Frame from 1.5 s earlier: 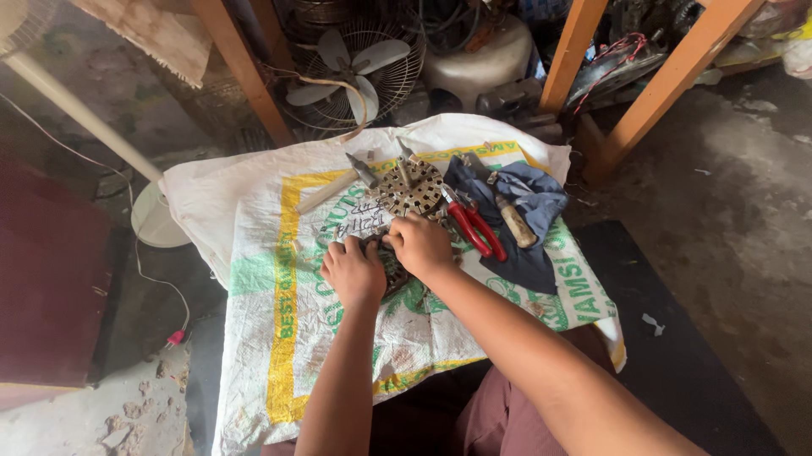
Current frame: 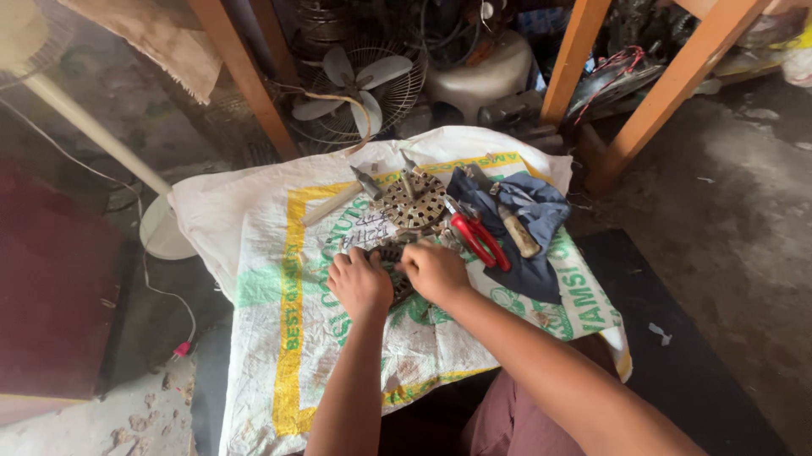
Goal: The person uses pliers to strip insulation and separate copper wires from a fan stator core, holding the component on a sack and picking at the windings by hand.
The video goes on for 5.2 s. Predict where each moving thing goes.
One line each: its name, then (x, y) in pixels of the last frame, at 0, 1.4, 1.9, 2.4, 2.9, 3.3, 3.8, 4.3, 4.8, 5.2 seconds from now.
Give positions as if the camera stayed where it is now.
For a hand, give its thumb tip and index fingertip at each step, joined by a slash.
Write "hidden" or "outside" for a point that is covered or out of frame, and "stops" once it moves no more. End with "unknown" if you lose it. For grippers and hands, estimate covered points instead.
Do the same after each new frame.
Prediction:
reddish-brown sandpaper strip: (400, 266) (405, 280) (405, 280) (405, 280) (405, 279) (434, 244) (437, 258) (429, 249) (421, 240) (421, 238)
right hand: (399, 263)/(409, 264) (403, 279)/(415, 279) (391, 253)/(403, 252) (395, 262)/(407, 261) (404, 280)/(417, 275) (433, 224)/(419, 233) (439, 223)/(413, 233) (406, 255)/(405, 232) (425, 249)/(429, 245) (424, 248)/(427, 244)

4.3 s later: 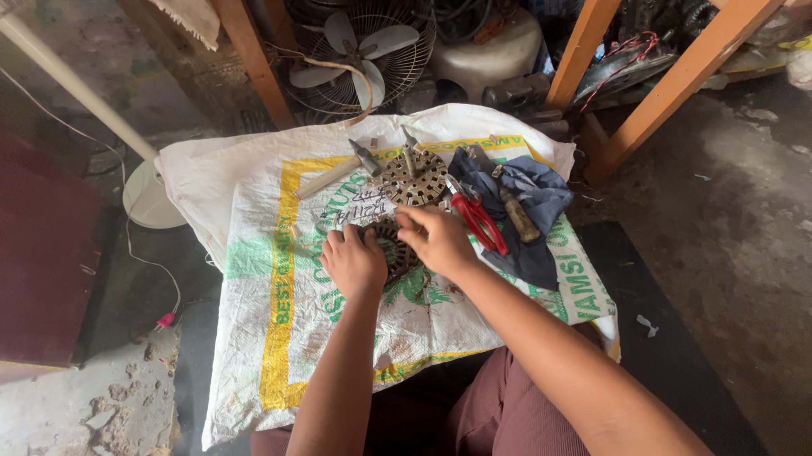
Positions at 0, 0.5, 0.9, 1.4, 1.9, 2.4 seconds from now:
reddish-brown sandpaper strip: (426, 232) (418, 222) (418, 220) (411, 222) (404, 236) hidden
left hand: (370, 230)/(358, 234) (372, 234)/(357, 235) (369, 234)/(358, 224) (374, 234)/(375, 215) (404, 216)/(380, 215) (413, 217)/(393, 212)
right hand: (402, 237)/(402, 213) (421, 231)/(426, 227) (421, 230)/(424, 226) (419, 233)/(423, 228) (409, 246)/(402, 237) (401, 255)/(395, 248)

